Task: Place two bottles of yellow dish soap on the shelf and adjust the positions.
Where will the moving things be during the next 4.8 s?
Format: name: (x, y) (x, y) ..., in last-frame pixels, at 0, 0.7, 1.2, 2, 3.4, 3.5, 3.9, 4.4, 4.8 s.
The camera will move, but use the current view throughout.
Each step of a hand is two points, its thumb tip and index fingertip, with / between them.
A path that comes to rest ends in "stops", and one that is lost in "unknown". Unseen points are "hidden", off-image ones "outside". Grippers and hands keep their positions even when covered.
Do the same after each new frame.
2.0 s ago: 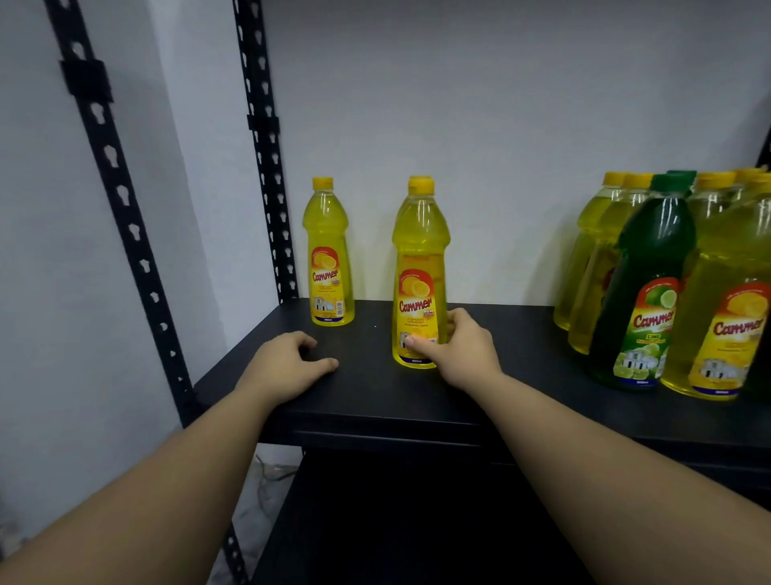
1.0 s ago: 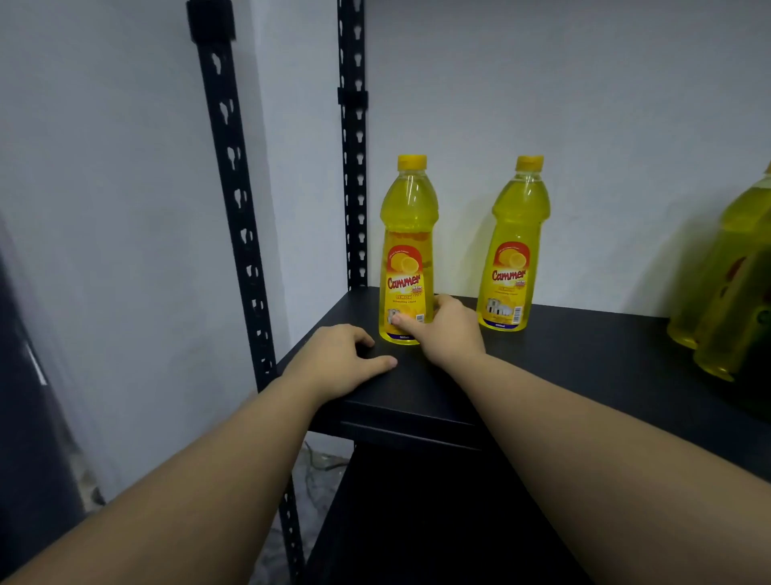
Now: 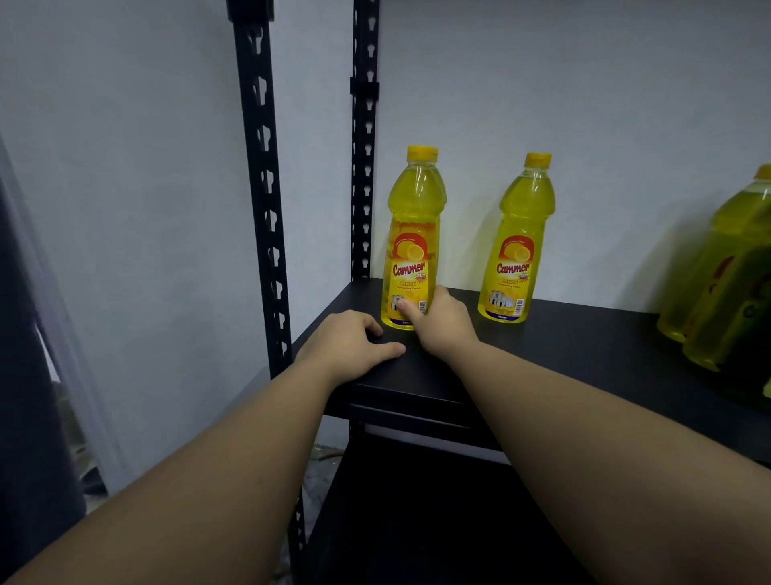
green dish soap bottle: outside outside outside outside (654, 257) (651, 257) (650, 256) (670, 255) (670, 255)
left hand: (404, 343)/(380, 330) (404, 346)/(390, 343) (575, 390)/(552, 383) outside/(735, 338) (649, 335)/(607, 309) (647, 333)/(605, 308) (649, 333)/(603, 308) outside outside
right hand: (399, 299)/(423, 297) (488, 359)/(507, 333) outside outside outside outside outside outside outside

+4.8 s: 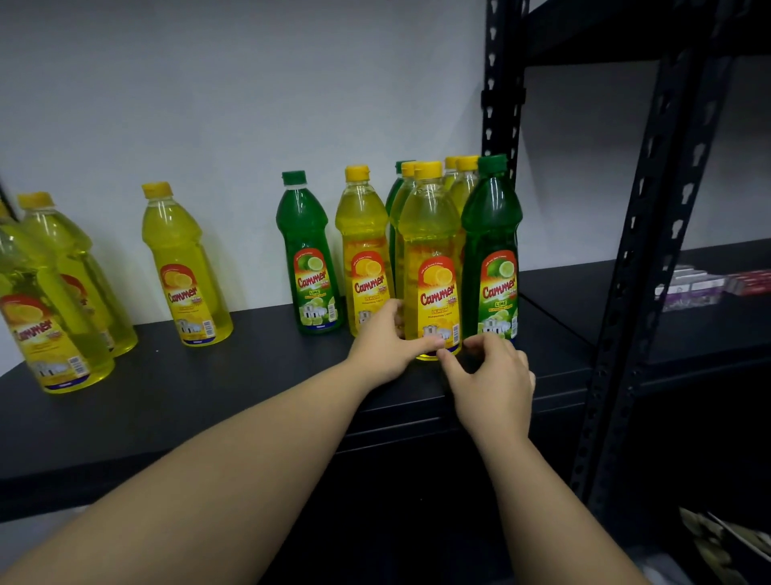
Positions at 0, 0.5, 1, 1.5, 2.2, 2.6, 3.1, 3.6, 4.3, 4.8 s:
yellow dish soap bottle: (430, 263) (336, 282) (200, 299) (158, 293) (159, 284) (160, 284) (163, 283) (163, 282) (170, 281) (183, 282)
left hand: (447, 342)/(409, 303) (353, 361)/(330, 326) (161, 416)/(158, 391) (125, 428)/(130, 398) (121, 428)/(128, 400) (125, 426)/(127, 400) (124, 426)/(127, 399) (123, 427)/(123, 400) (131, 421)/(127, 400) (164, 353)/(153, 340)
right hand: (443, 347)/(464, 347) (339, 353)/(369, 331) (209, 363)/(247, 321) (168, 355)/(207, 323) (170, 338)/(194, 320) (167, 345)/(198, 323) (175, 357)/(211, 327) (173, 375)/(226, 340) (167, 361)/(217, 339) (178, 364)/(224, 347)

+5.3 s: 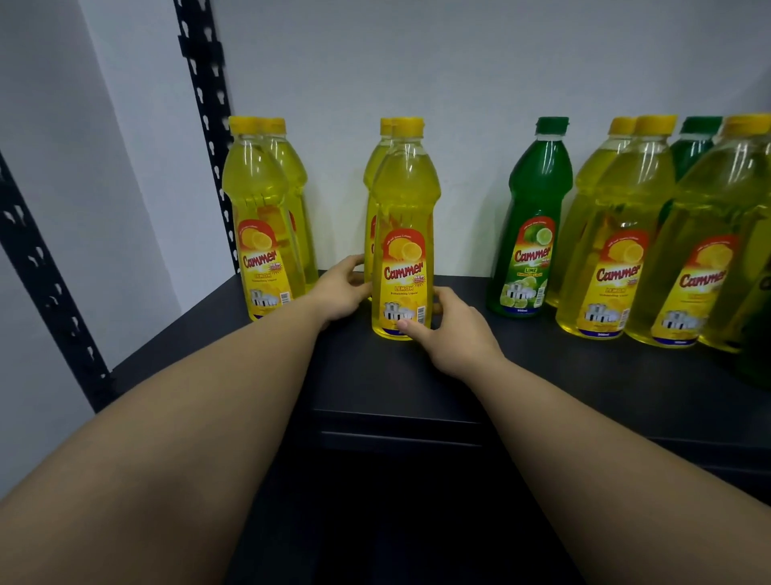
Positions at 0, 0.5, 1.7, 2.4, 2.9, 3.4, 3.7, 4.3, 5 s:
yellow dish soap bottle: (619, 230) (619, 230) (619, 230) (619, 230) (598, 232) (542, 256) (453, 258) (262, 248) (235, 242)
left hand: (380, 282)/(369, 257) (385, 290)/(377, 264) (385, 332)/(368, 303) (374, 348)/(360, 336) (374, 345)/(359, 337) (368, 352)/(354, 344) (314, 365)/(302, 352) (240, 367)/(222, 342) (229, 381)/(214, 352)
right hand: (393, 318)/(419, 293) (394, 318)/(420, 293) (414, 318)/(449, 298) (568, 292)/(640, 292) (557, 300)/(620, 290) (505, 342)/(558, 313) (423, 351)/(475, 317) (246, 339)/(306, 305) (226, 335)/(275, 308)

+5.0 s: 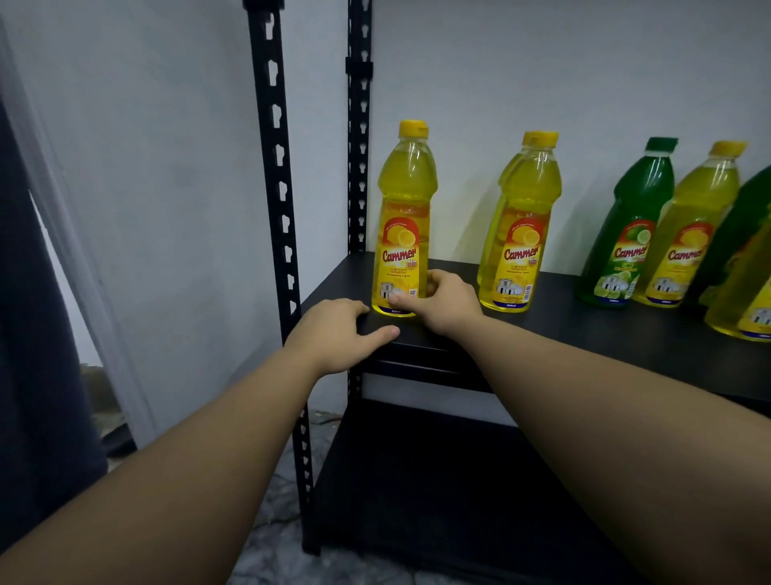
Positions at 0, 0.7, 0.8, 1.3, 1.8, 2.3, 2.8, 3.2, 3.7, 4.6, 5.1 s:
yellow dish soap bottle: (752, 271) (752, 271) (752, 271) (752, 271) (752, 271) (752, 271) (752, 271) (736, 243) (699, 245) (529, 236) (525, 233)
left hand: (397, 327)/(367, 308) (398, 325)/(372, 317) (396, 324)/(371, 313) (397, 324)/(373, 318) (402, 327)/(397, 326) (519, 338)/(504, 332) (528, 335)/(511, 329) (527, 335)/(510, 330) (522, 332)/(507, 330) (537, 328)/(503, 288) (520, 320)/(491, 287)
right hand: (387, 294)/(412, 279) (379, 292)/(406, 278) (379, 292)/(406, 278) (376, 294)/(410, 279) (454, 324)/(479, 299) (642, 310)/(670, 310) (709, 298)/outside (704, 301)/outside (687, 301)/(737, 294) (527, 314)/(547, 288) (523, 317)/(536, 293)

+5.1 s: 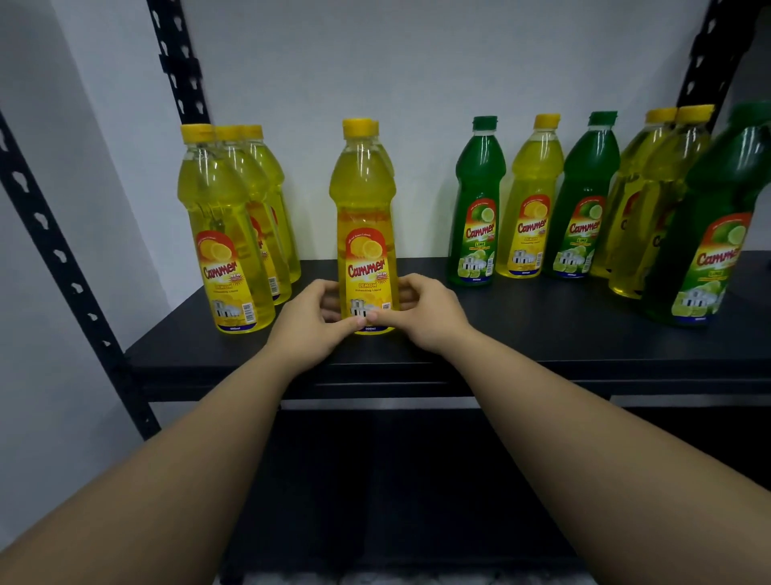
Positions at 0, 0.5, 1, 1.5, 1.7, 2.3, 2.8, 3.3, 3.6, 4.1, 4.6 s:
yellow dish soap bottle: (532, 198) (532, 198) (532, 198) (532, 198) (532, 198) (528, 196) (520, 197) (541, 206) (574, 216) stops
left hand: (367, 318)/(343, 287) (366, 315)/(343, 283) (401, 339)/(389, 319) (489, 325)/(447, 274) (488, 302)/(434, 262) (484, 269)/(442, 241) (478, 271)/(441, 253) (483, 272)/(446, 254) stops
right hand: (366, 316)/(387, 287) (366, 316)/(389, 282) (466, 318)/(483, 302) (543, 282)/(567, 267) (529, 278)/(560, 255) (509, 259)/(541, 235) (501, 253)/(538, 233) (526, 263)/(559, 243) (557, 285)/(584, 257) stops

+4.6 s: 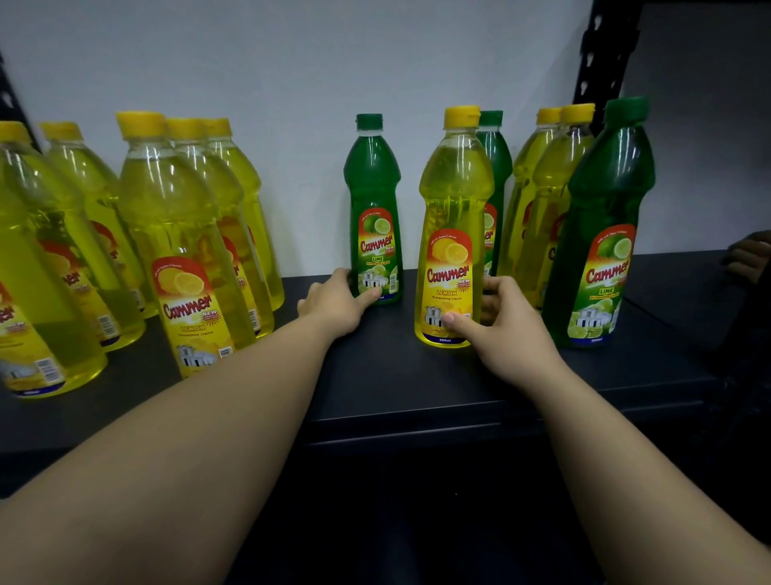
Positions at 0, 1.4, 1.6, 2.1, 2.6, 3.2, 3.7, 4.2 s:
yellow dish soap bottle: (454, 229) (412, 231) (411, 231) (403, 231) (405, 232) (428, 231) (454, 219) (481, 220)
green dish soap bottle: (498, 193) (498, 193) (498, 193) (465, 200) (485, 217) (582, 230) (567, 228) (457, 235)
left hand: (380, 285)/(349, 274) (415, 327)/(392, 284) (410, 331)/(387, 288) (410, 333)/(397, 293) (415, 334)/(380, 290) (427, 318)/(401, 290) (436, 307)/(430, 294) (417, 348)/(405, 299)
right hand: (443, 314)/(474, 280) (463, 282)/(493, 272) (448, 279)/(496, 254) (445, 264)/(494, 245) (462, 290)/(499, 280) (489, 333)/(533, 300) (483, 338)/(522, 307) (427, 347)/(465, 303)

